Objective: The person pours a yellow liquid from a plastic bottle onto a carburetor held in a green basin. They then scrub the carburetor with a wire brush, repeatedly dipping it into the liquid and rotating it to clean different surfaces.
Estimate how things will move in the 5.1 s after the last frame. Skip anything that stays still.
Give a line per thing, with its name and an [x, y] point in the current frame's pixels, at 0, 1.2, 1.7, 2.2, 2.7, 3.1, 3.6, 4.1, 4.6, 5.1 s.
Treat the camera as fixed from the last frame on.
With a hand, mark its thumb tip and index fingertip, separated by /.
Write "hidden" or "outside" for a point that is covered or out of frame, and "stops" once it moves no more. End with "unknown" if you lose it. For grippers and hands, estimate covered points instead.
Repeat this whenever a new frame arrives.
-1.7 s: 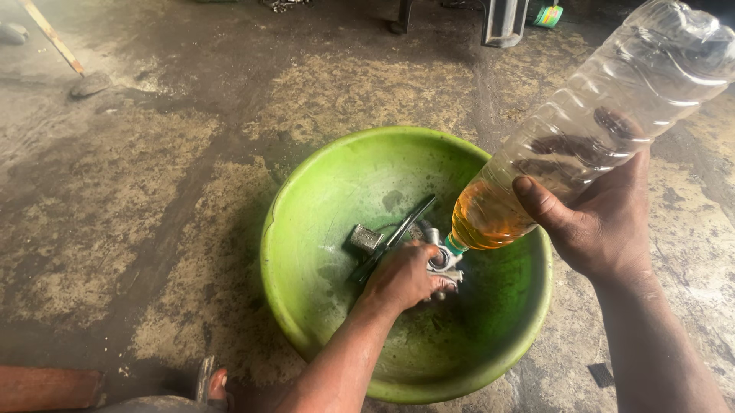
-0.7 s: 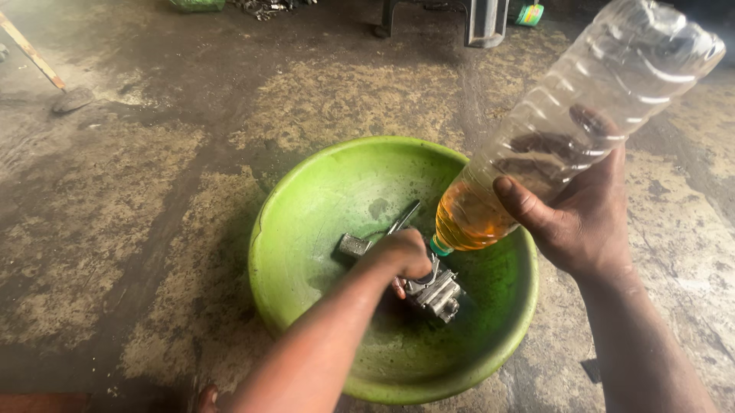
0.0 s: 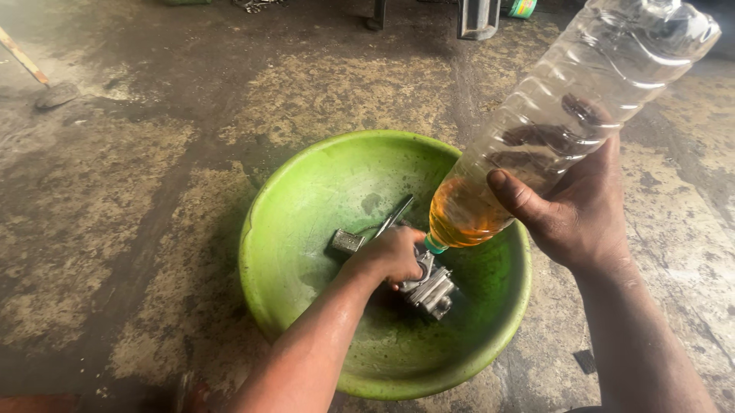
clear plastic bottle with green cap: [565, 124] [537, 122] [553, 124] [547, 130] [571, 122] [605, 118] [617, 110] [614, 105] [614, 116] [603, 120]
metal carburetor: [428, 287] [430, 274] [430, 279] [433, 277] [427, 279] [432, 264] [423, 259] [415, 238] [400, 239] [384, 225]
left hand: [410, 269]/[423, 238] [420, 274]/[410, 249] [433, 280]/[420, 258] [440, 301]/[427, 255] [435, 271]/[407, 259] [400, 238]/[407, 239] [409, 240]/[418, 247] [398, 243]/[418, 235] [371, 230]/[403, 229] [368, 211]/[382, 213]
right hand: [498, 183]/[565, 98] [485, 188]/[542, 105] [502, 185]/[563, 99] [502, 191]/[546, 106] [521, 177]/[574, 99] [563, 163]/[616, 98] [564, 154]/[619, 86] [562, 155]/[620, 85] [572, 145]/[630, 93] [580, 127]/[614, 97]

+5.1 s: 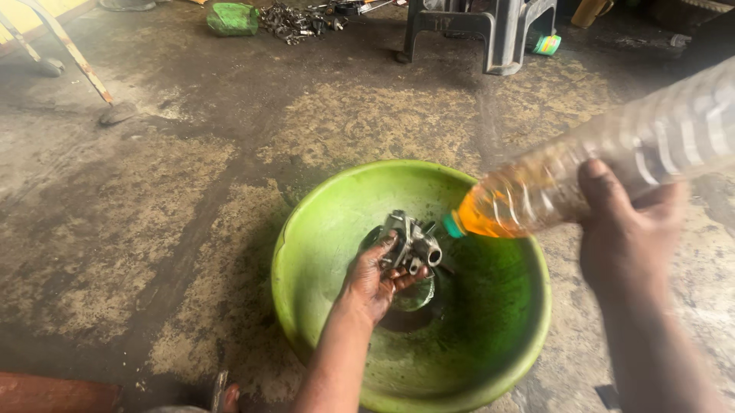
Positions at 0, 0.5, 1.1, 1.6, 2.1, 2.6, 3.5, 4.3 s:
clear plastic bottle with green cap: [609, 163] [585, 242] [602, 244] stops
metal carburetor: [408, 243] [400, 263] [385, 233] [388, 241] [393, 257] [382, 268] [377, 263] [362, 238]
small wire brush: hidden hidden [426, 273] [445, 270] [430, 254] [456, 249] [424, 251] [411, 310]
left hand: [393, 230]/[406, 232] [402, 279]/[395, 228] [367, 220]/[383, 210] [371, 218]/[365, 207] [374, 223]/[397, 219] [366, 226]/[385, 234] [363, 215]/[388, 229] [305, 207]/[359, 218]
right hand: [595, 163]/[628, 137] [606, 246]/[566, 262] [422, 281]/[420, 270] [432, 313]/[427, 305] [442, 273]/[432, 252] [458, 269]/[451, 255] [435, 269]/[427, 256] [411, 331]/[399, 306]

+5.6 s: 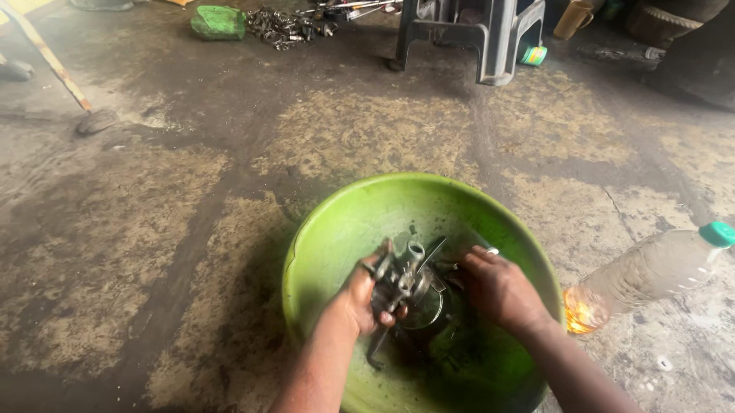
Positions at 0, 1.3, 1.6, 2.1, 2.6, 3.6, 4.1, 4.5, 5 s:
metal carburetor: [400, 279] [376, 266] [384, 264] [385, 252] [407, 233] [387, 271] [389, 259] [375, 260] [385, 270]
small wire brush: [457, 264] [427, 281] [413, 276] [407, 275] [435, 256] [442, 307] [425, 263] [423, 323] [445, 269]
left hand: [387, 239]/[410, 271] [353, 250]/[381, 256] [341, 253]/[367, 260] [345, 243]/[373, 257] [363, 236]/[384, 248] [350, 238]/[395, 259] [350, 243]/[376, 241] [335, 234]/[372, 237] [358, 243]/[376, 259]
right hand: [463, 271]/[455, 250] [425, 291]/[420, 279] [414, 284]/[415, 276] [407, 284]/[409, 278] [431, 248]/[445, 257] [453, 328]/[465, 324] [430, 282]/[437, 278] [438, 344]/[436, 333] [445, 276]/[445, 268]

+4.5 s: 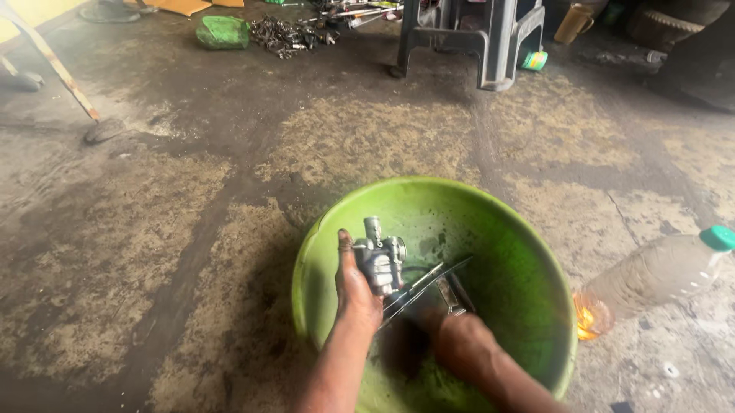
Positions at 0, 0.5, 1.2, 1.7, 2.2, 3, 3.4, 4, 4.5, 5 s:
metal carburetor: [379, 258] [389, 269] [365, 253] [387, 257] [401, 275] [391, 276] [362, 260] [390, 272] [394, 269] [409, 281]
small wire brush: [427, 321] [449, 266] [428, 333] [459, 292] [455, 266] [428, 272] [423, 287] [424, 262] [430, 265] [435, 257]
left hand: [340, 232]/[377, 236] [362, 242]/[381, 258] [336, 227]/[357, 238] [351, 234]/[365, 243] [377, 242]/[392, 247] [367, 244]/[378, 254] [331, 237]/[345, 237] [361, 243]/[375, 246] [385, 245]/[400, 256] [380, 245]/[391, 259]
right hand: [442, 342]/[440, 332] [449, 274]/[449, 265] [442, 331]/[448, 333] [469, 300]/[467, 288] [455, 278]/[447, 264] [423, 284]/[419, 266] [421, 302]/[418, 277] [434, 269]/[432, 264] [431, 267]/[433, 268] [440, 258]/[441, 246]

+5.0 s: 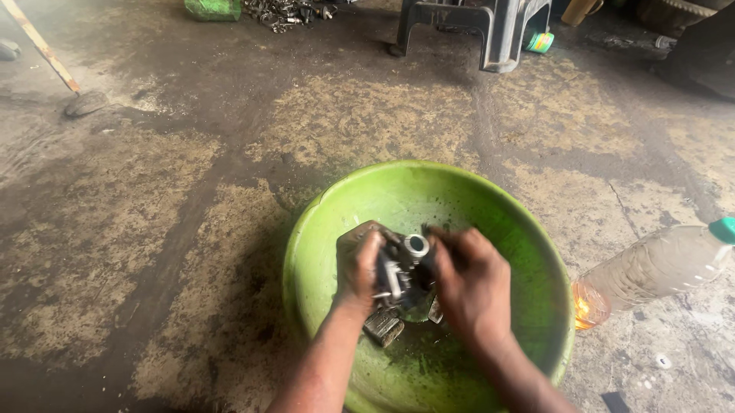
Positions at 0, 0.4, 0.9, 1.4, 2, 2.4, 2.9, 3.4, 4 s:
metal carburetor: [401, 271] [387, 262] [395, 264] [401, 272] [397, 250] [389, 246] [392, 253] [412, 271] [382, 248]
small wire brush: [428, 247] [427, 268] [433, 249] [431, 241] [434, 255] [447, 255] [414, 300] [437, 245] [422, 256]
left hand: [372, 233]/[383, 248] [362, 224]/[377, 232] [373, 228]/[384, 241] [373, 231]/[386, 241] [361, 205]/[395, 229] [365, 205]/[391, 226] [367, 212]/[386, 226] [391, 234]/[401, 232] [349, 216]/[373, 218]
right hand: [433, 248]/[435, 236] [428, 250]/[428, 246] [433, 244]/[438, 245] [435, 245]/[439, 247] [426, 255]/[420, 260] [444, 253]/[446, 248] [408, 306]/[411, 299] [441, 241]/[443, 235] [420, 259]/[420, 260]

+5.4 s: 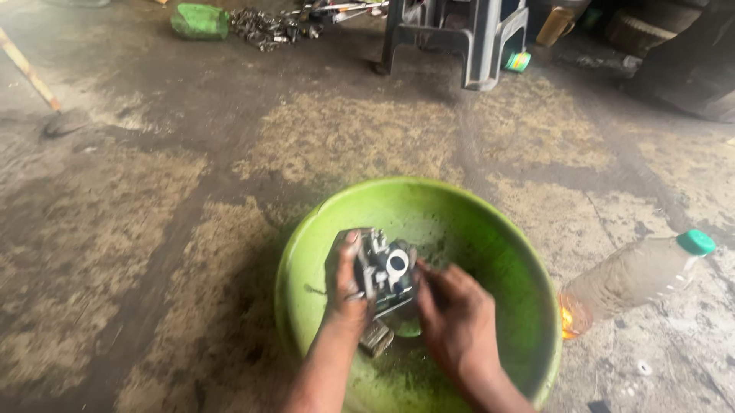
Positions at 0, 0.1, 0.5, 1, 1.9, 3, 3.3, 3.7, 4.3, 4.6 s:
metal carburetor: [385, 267] [397, 282] [380, 268] [392, 284] [397, 271] [367, 248] [384, 257] [399, 263] [391, 263] [379, 259]
small wire brush: [418, 266] [421, 248] [420, 278] [415, 255] [435, 262] [433, 258] [415, 262] [432, 253] [430, 261] [425, 283]
left hand: [355, 239]/[375, 235] [368, 247]/[382, 241] [348, 239]/[367, 232] [360, 243]/[383, 240] [358, 234]/[382, 234] [363, 249]/[365, 236] [394, 263]/[370, 233] [402, 272]/[378, 241] [396, 267]/[378, 238] [379, 254]/[373, 239]
right hand: [419, 275]/[420, 260] [429, 256]/[429, 249] [425, 294]/[416, 273] [425, 260]/[422, 241] [434, 265]/[420, 271] [436, 269]/[441, 258] [420, 268]/[426, 266] [436, 259]/[438, 261] [431, 268]/[437, 262] [413, 297]/[412, 283]

